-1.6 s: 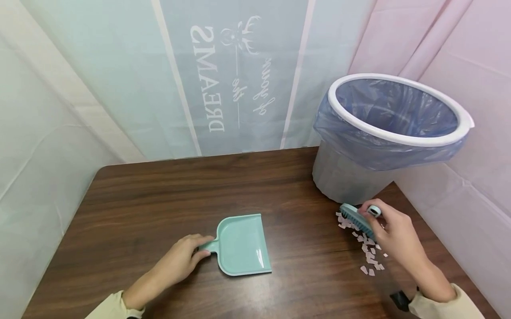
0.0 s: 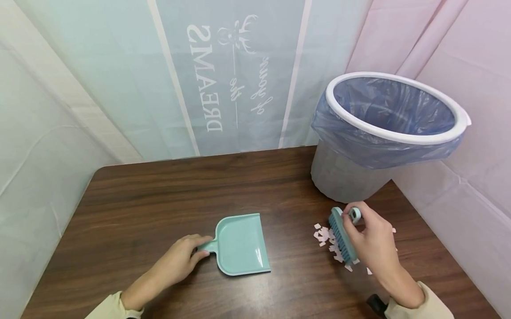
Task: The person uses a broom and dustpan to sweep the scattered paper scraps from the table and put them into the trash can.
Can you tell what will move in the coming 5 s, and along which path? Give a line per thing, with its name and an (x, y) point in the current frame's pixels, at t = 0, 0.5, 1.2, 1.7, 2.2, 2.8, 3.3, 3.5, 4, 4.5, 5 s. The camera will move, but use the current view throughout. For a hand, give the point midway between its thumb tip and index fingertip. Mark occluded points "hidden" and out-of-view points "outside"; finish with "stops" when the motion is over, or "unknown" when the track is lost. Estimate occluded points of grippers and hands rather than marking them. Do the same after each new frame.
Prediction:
small teal hand broom: (343, 233) (319, 230) (316, 222) (304, 205) (303, 225) (316, 242) (320, 262) (317, 258) (307, 238) (310, 227) (320, 217)
pile of pink paper scraps: (328, 241) (307, 240) (299, 242) (299, 242) (298, 246) (296, 246) (297, 247) (296, 246) (288, 237) (295, 241) (295, 241)
right hand: (352, 216) (328, 212) (328, 204) (312, 204) (320, 226) (332, 232) (326, 245) (323, 241) (315, 226) (323, 212) (331, 198)

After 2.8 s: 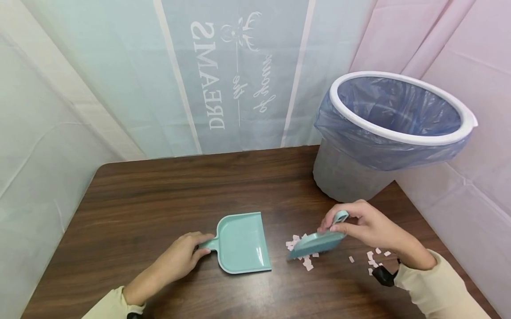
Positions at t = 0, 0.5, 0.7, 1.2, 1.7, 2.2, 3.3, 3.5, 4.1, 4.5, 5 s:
small teal hand broom: (318, 242) (321, 262) (318, 258) (309, 238) (311, 227) (322, 216) (306, 223) (296, 222) (269, 229) (263, 231) (263, 233)
pile of pink paper scraps: (297, 245) (298, 247) (297, 245) (289, 236) (297, 240) (297, 240) (294, 237) (289, 238) (266, 242) (256, 243) (248, 244)
right hand: (334, 232) (327, 245) (324, 241) (317, 225) (325, 212) (334, 198) (309, 217) (297, 219) (271, 218) (264, 221) (272, 215)

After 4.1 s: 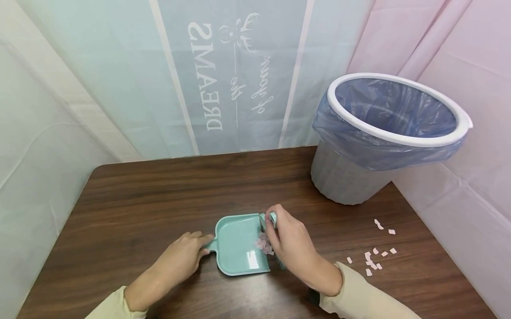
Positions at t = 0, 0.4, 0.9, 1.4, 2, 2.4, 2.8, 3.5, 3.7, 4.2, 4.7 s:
teal plastic dustpan: (238, 245) (238, 245) (238, 245) (238, 245) (238, 245) (238, 245) (237, 245) (238, 242) (238, 239) (240, 216) (235, 188)
small teal hand broom: (268, 231) (262, 233) (262, 235) (273, 230) (299, 232) (331, 232) (358, 233) (369, 233) stops
pile of pink paper scraps: (264, 244) (255, 245) (246, 246) (246, 246) (246, 246) (246, 246) (246, 246) (247, 243) (247, 240) (250, 219) (245, 190)
left hand: (214, 247) (214, 248) (214, 247) (214, 247) (214, 248) (214, 249) (212, 249) (212, 246) (213, 243) (214, 221) (207, 190)
right hand: (270, 219) (263, 222) (271, 217) (281, 211) (312, 211) (350, 211) (382, 210) (395, 209) stops

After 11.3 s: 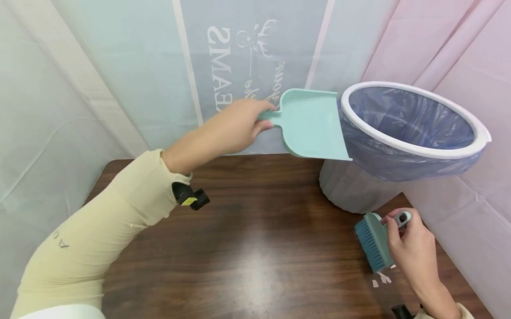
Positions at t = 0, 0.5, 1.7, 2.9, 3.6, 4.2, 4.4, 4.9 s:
teal plastic dustpan: (309, 123) (288, 156) (255, 237) (240, 236) stops
small teal hand broom: (377, 239) (377, 241) (378, 241) (378, 238) (410, 238) (413, 229) (409, 230) (393, 247)
pile of pink paper scraps: (382, 279) (382, 279) (382, 279) (382, 279) (382, 279) (382, 279) (382, 279) (382, 262)
left hand: (279, 117) (261, 149) (229, 237) (216, 239) stops
right hand: (398, 218) (399, 218) (401, 220) (401, 216) (436, 219) (433, 221) (426, 223) (408, 229)

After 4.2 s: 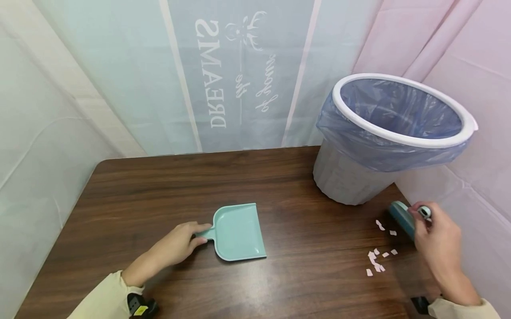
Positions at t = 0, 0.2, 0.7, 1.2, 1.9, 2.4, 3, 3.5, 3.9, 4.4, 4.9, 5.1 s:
small teal hand broom: (404, 219) (400, 220) (385, 237) (363, 239) (342, 230) (318, 225) (318, 214) (335, 251) (339, 270) (325, 254) (312, 234) (308, 223)
pile of pink paper scraps: (379, 253) (379, 253) (372, 252) (356, 251) (335, 246) (310, 240) (303, 239) (303, 239) (303, 239) (301, 237) (299, 220) hidden
right hand: (423, 210) (416, 212) (399, 219) (372, 220) (349, 210) (325, 205) (329, 197) (344, 230) (340, 242) (328, 232) (320, 215) (319, 208)

